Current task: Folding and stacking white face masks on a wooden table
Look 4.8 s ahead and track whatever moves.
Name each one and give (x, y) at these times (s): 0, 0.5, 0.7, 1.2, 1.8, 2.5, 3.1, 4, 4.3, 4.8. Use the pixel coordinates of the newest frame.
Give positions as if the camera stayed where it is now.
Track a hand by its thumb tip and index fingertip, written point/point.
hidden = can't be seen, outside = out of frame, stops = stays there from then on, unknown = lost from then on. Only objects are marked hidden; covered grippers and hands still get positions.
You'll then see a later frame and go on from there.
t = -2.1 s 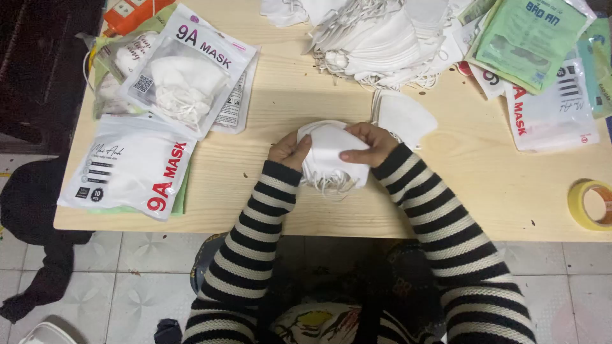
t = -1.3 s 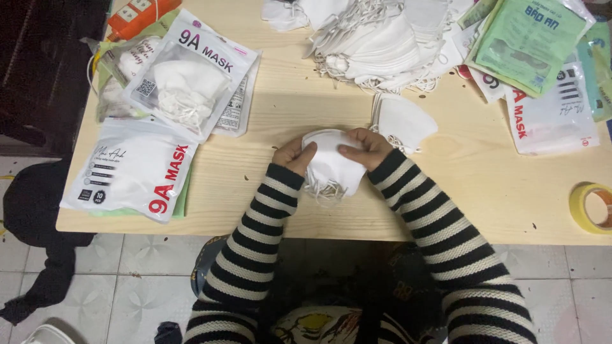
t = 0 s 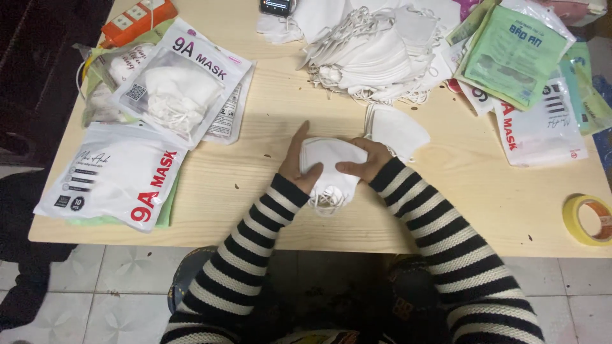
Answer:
white face mask: (399, 131) (399, 131) (399, 131) (391, 132) (392, 129) (324, 162) (323, 160) (325, 160) (323, 157) (314, 160)
white face mask: hidden hidden hidden hidden hidden (393, 129) (393, 129) (389, 131) (389, 133) (354, 159)
left hand: (318, 162)/(304, 125) (318, 147)/(323, 136) (315, 150)/(322, 139) (316, 157)/(322, 140) (320, 156)/(325, 143) (315, 152)/(312, 150) (306, 154)/(306, 140) (307, 141)/(308, 135) (308, 141)/(307, 137) (310, 142)/(313, 138)
right hand: (330, 167)/(337, 150) (396, 140)/(419, 116) (398, 138)/(416, 116) (401, 145)/(413, 115) (407, 136)/(407, 129) (337, 168)/(343, 157) (393, 142)/(414, 112) (412, 131)/(412, 123) (407, 119)/(421, 111) (375, 142)/(381, 135)

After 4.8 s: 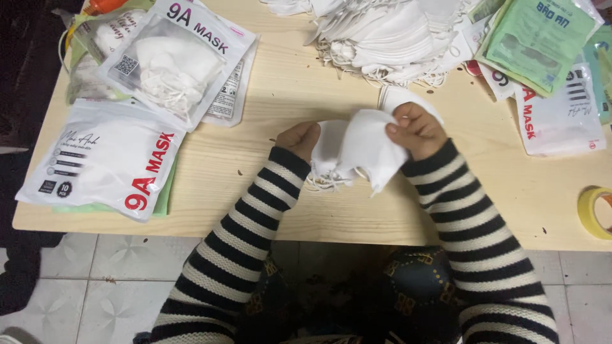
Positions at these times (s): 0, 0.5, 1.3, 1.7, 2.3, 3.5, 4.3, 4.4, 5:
stack of white face masks: (328, 153) (330, 164) (334, 164) (332, 164) (334, 166) (334, 165) (339, 160) (341, 160) (336, 160)
white face mask: (371, 145) (360, 143) (355, 154) (355, 155) (354, 159) (351, 159) (345, 157) (347, 155) hidden
white face mask: (411, 103) (411, 103) (411, 103) (411, 103) (411, 103) (411, 103) (411, 103) (404, 112) (352, 146)
left hand: (319, 126)/(321, 121) (328, 130)/(330, 124) (331, 129)/(331, 127) (335, 127)/(334, 129) (334, 125)/(333, 130) (328, 129)/(330, 128) (322, 137)/(322, 127) (322, 133)/(322, 126) (321, 128)/(321, 123)
right hand: (390, 127)/(396, 119) (380, 124)/(383, 116) (370, 135)/(370, 125) (370, 135)/(373, 125) (366, 140)/(368, 131) (363, 137)/(366, 134) (401, 131)/(434, 96) (411, 122)/(431, 97) (371, 129)/(376, 124)

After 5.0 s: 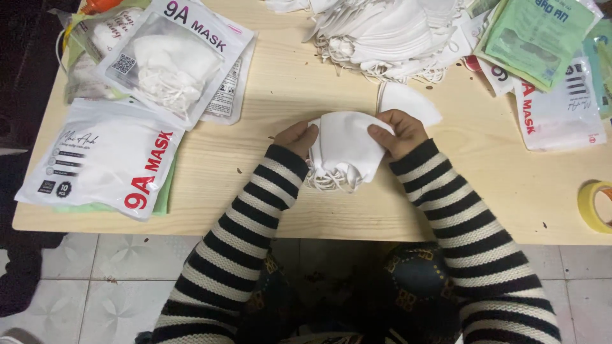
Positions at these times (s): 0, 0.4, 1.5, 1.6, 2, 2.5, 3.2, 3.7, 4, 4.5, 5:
white face mask: (351, 143) (346, 146) (341, 150) (341, 150) (340, 147) hidden hidden hidden hidden hidden hidden
white face mask: (410, 101) (410, 101) (410, 101) (404, 105) (395, 104) (348, 149) (346, 153) (347, 154) (347, 155) (346, 153) (340, 153)
right hand: (370, 126)/(375, 121) (359, 132)/(364, 128) (403, 115)/(429, 90) (407, 119)/(432, 89) (414, 98)/(424, 91) (363, 136)/(367, 132) (362, 135)/(366, 130) (408, 121)/(434, 96) (406, 121)/(435, 90) (424, 105)/(425, 102) (440, 92)/(448, 87)

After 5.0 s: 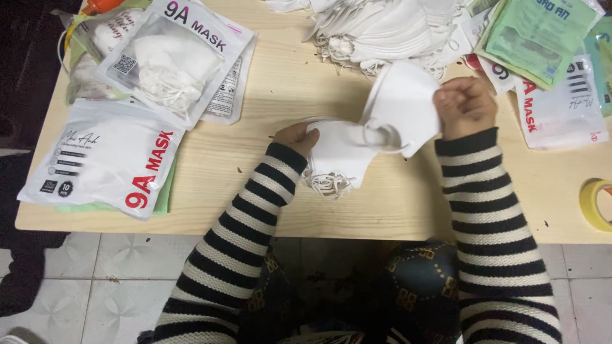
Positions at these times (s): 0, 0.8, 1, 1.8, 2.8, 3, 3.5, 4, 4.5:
stack of white face masks: (338, 157) (328, 161) (335, 161) (334, 162) (340, 154) (339, 151) (332, 151) (334, 154) (331, 141)
white face mask: (404, 105) (363, 141) (356, 143) (361, 134) (342, 145) (340, 142) (321, 137) hidden hidden
white face mask: hidden (403, 97) (403, 97) (403, 97) (403, 97) (402, 100) (369, 110) (339, 129) (270, 90)
left hand: (317, 131)/(317, 125) (320, 126)/(316, 120) (315, 125)/(312, 123) (318, 132)/(314, 110) (316, 122)/(319, 116) (308, 120)/(313, 113) (301, 114)/(306, 109) (305, 112)/(307, 109) (232, 92)/(237, 86)
right hand: (440, 88)/(448, 84) (382, 122)/(384, 113) (372, 126)/(376, 119) (390, 112)/(394, 108) (406, 112)/(429, 86) (412, 106)/(422, 94) (379, 112)/(383, 98) (343, 128)/(350, 116) (312, 181)/(302, 159)

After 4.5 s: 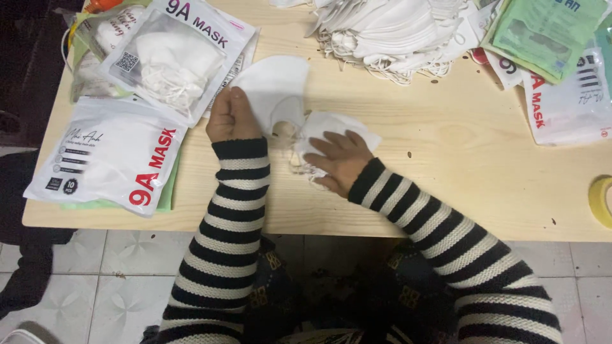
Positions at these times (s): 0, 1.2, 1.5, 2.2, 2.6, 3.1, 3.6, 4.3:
stack of white face masks: (335, 141) (411, 119) stops
white face mask: (273, 90) (334, 144) (332, 146) hidden hidden hidden hidden hidden
white face mask: hidden (407, 105) (405, 104) (351, 156) (345, 149) (342, 149) (330, 139) hidden
white face mask: hidden hidden hidden (418, 114) (418, 114) (416, 112) (382, 132) (347, 156)
left hand: (235, 91)/(240, 85) (313, 123)/(312, 117) (317, 126)/(314, 120) (332, 132)/(335, 126) (327, 130)/(327, 120) (325, 129)/(324, 123) (320, 122)/(319, 112) (338, 136)/(336, 123)
right hand: (315, 180)/(306, 158) (412, 114)/(428, 89) (428, 93)/(433, 88) (357, 138)/(362, 131) (414, 102)/(415, 96) (414, 115)/(434, 93) (405, 104)/(410, 98) (353, 135)/(357, 129)

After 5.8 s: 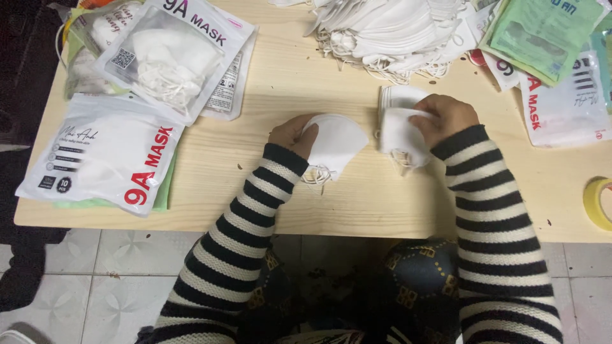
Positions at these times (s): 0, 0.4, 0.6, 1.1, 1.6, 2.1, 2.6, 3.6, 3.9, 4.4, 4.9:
white face mask: (406, 133) (355, 159) (352, 158) (349, 158) (345, 155) (342, 155) hidden hidden hidden hidden hidden
white face mask: hidden (421, 112) (421, 112) (421, 112) (421, 112) (411, 117) (368, 154) (357, 157) (356, 157) (351, 158) (347, 156)
left hand: (316, 123)/(318, 112) (331, 130)/(334, 120) (331, 129)/(334, 121) (339, 135)/(336, 126) (329, 132)/(326, 119) (327, 131)/(325, 118) (331, 129)/(330, 118) (335, 135)/(335, 124) (334, 135)/(334, 123) (335, 134)/(334, 121) (332, 131)/(327, 120)
right hand: (414, 118)/(417, 110) (359, 138)/(361, 131) (352, 141)/(355, 136) (351, 133)/(357, 128) (404, 123)/(427, 97) (411, 118)/(427, 105) (361, 139)/(368, 128) (406, 120)/(424, 93) (404, 121)/(427, 94) (403, 121)/(421, 104) (412, 116)/(422, 108)

